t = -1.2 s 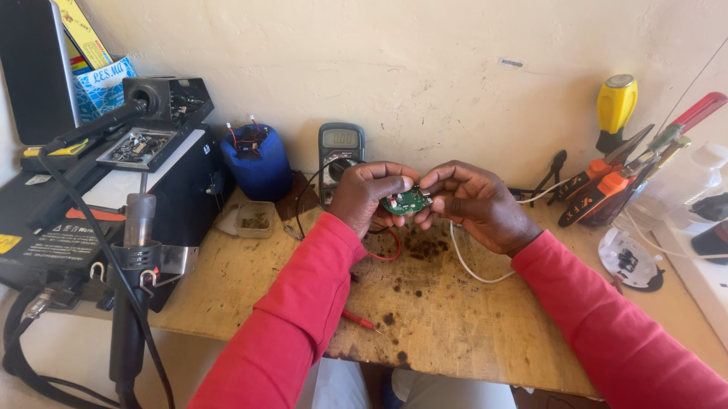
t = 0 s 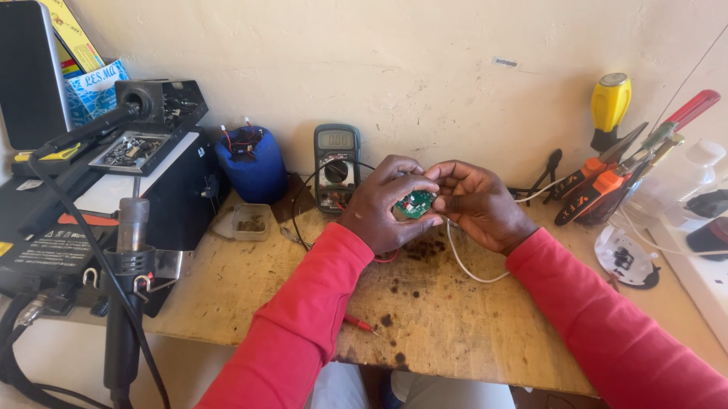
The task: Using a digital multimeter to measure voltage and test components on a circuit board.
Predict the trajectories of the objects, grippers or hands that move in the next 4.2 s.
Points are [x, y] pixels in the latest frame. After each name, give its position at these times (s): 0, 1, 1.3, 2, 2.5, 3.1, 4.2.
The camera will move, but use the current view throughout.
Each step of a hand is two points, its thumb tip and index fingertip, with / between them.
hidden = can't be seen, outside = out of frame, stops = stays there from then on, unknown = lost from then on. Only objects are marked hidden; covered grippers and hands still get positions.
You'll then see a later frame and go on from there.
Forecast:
small green circuit board: [414, 203] [410, 194] [421, 209] [401, 188] [268, 156] [421, 231] [417, 285]
black multimeter test lead: [299, 195] [299, 195] [299, 195] [299, 195] [360, 172] [400, 188] [350, 241]
left hand: [438, 216]/[436, 188] [425, 196]/[428, 187] [432, 215]/[435, 207] [414, 196]/[417, 182] [285, 141]/[278, 130] [434, 238]/[442, 225] [317, 194]/[311, 217]
right hand: [432, 205]/[427, 175] [432, 200]/[428, 182] [413, 165]/[408, 162] [395, 142]/[388, 135] [364, 179]/[358, 153] [452, 188]/[441, 186] [330, 181]/[348, 181]

